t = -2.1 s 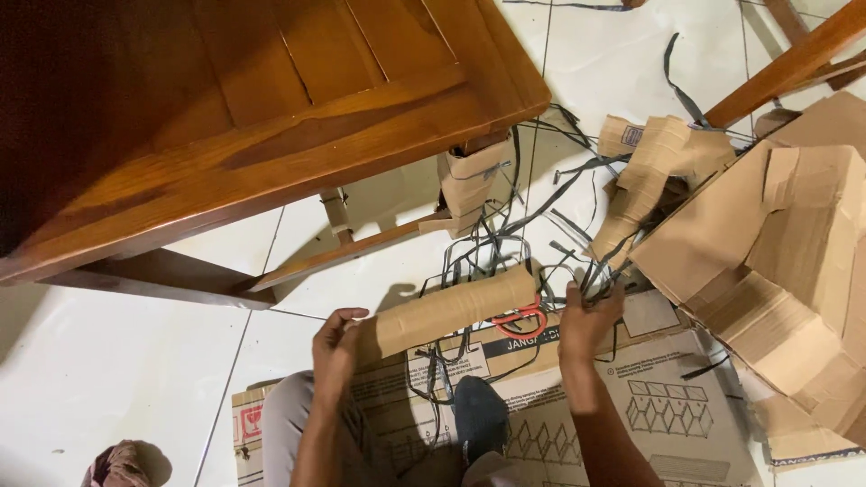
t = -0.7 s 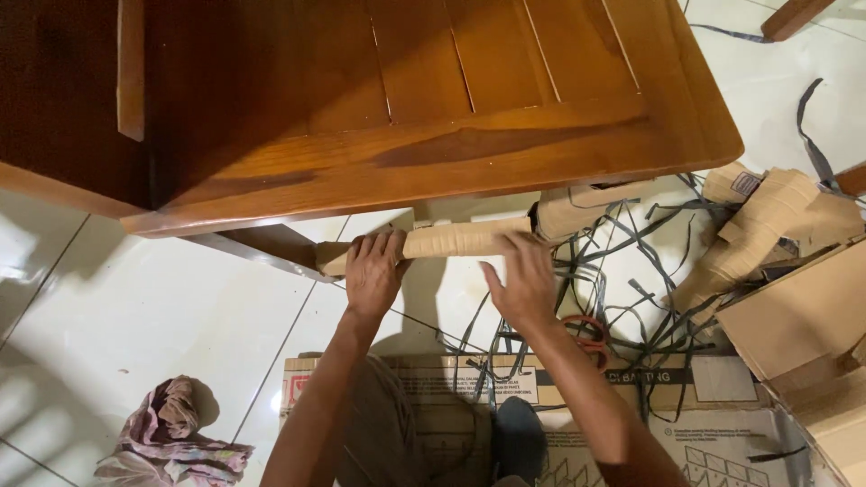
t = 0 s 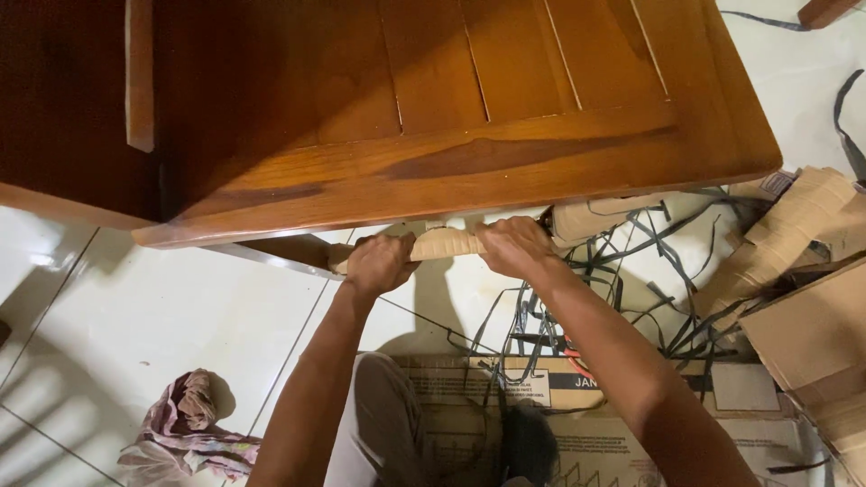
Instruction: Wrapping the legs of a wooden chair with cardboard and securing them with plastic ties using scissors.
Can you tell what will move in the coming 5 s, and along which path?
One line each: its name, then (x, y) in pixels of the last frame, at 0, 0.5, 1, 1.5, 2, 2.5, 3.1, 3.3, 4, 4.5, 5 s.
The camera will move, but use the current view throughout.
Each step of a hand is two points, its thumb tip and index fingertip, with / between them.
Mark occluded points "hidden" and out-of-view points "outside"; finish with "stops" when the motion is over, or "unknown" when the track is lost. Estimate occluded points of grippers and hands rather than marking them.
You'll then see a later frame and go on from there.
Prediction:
black plastic tie: hidden hidden hidden hidden hidden hidden (492, 339) (496, 350) (512, 367) (468, 343) (465, 335)
left hand: (415, 267)/(405, 255) (413, 267)/(408, 248) (417, 266)/(410, 254) (413, 263)/(409, 249) (417, 271)/(409, 241) (460, 308)/(446, 282) (504, 363)/(503, 344) (504, 361)/(504, 345) (504, 364)/(507, 363) (471, 357)/(471, 345) (462, 321)/(459, 319)
right hand: (483, 258)/(486, 242) (466, 255)/(458, 234) (460, 256)/(469, 249) (463, 251)/(468, 243) (482, 283)/(483, 251) (545, 326)/(542, 318) (587, 323)/(604, 298) (592, 333)/(605, 314) (553, 340)/(545, 336) (585, 325)/(616, 308) (509, 357)/(495, 354)

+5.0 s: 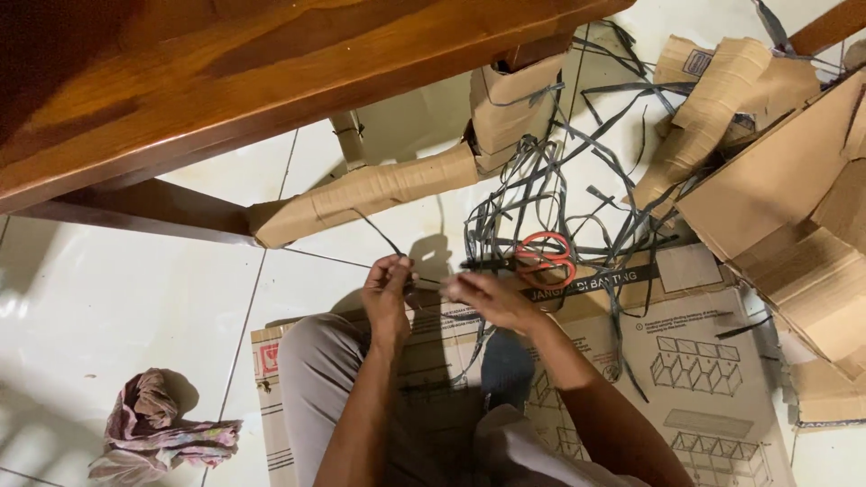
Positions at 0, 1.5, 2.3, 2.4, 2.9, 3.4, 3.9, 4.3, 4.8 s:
black plastic tie: (411, 273) (428, 282) (444, 273) (444, 274) (439, 272) (415, 282) (443, 284) (439, 261) (431, 258)
left hand: (406, 261)/(403, 260) (420, 263)/(416, 267) (442, 275)/(438, 271) (442, 274)/(439, 274) (433, 272)/(438, 277) (361, 270)/(364, 272) (420, 279)/(424, 280) (431, 262)/(435, 255) (425, 256)/(423, 256)
right hand: (456, 285)/(444, 286) (444, 294)/(443, 285) (450, 273)/(448, 270) (451, 274)/(448, 271) (448, 276)/(443, 270) (504, 240)/(507, 244) (483, 237)/(479, 244) (447, 258)/(448, 259) (431, 267)/(435, 263)

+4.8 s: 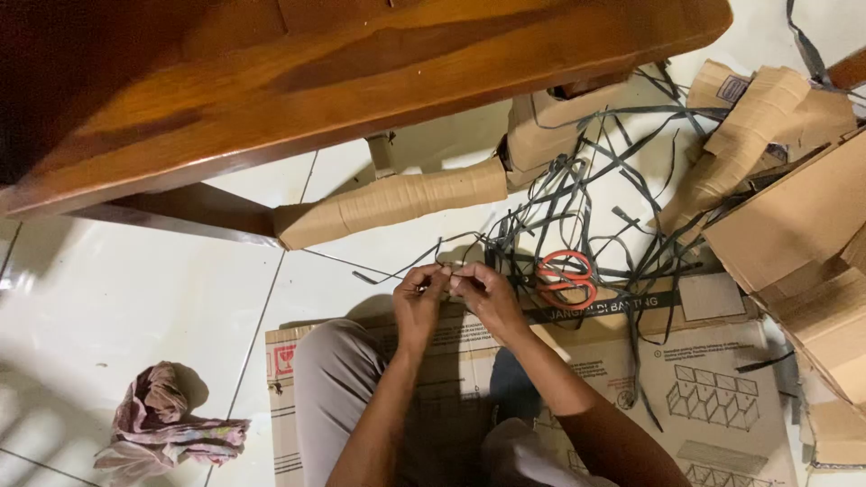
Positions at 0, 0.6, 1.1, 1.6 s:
black plastic tie: (451, 269) (476, 240) (479, 237) (479, 204)
left hand: (446, 268)/(443, 267) (455, 205)/(445, 184) (457, 203)/(448, 186) (457, 195)/(448, 178)
right hand: (450, 278)/(453, 274) (474, 249)/(478, 255) (483, 229)/(482, 231) (486, 195)/(484, 194)

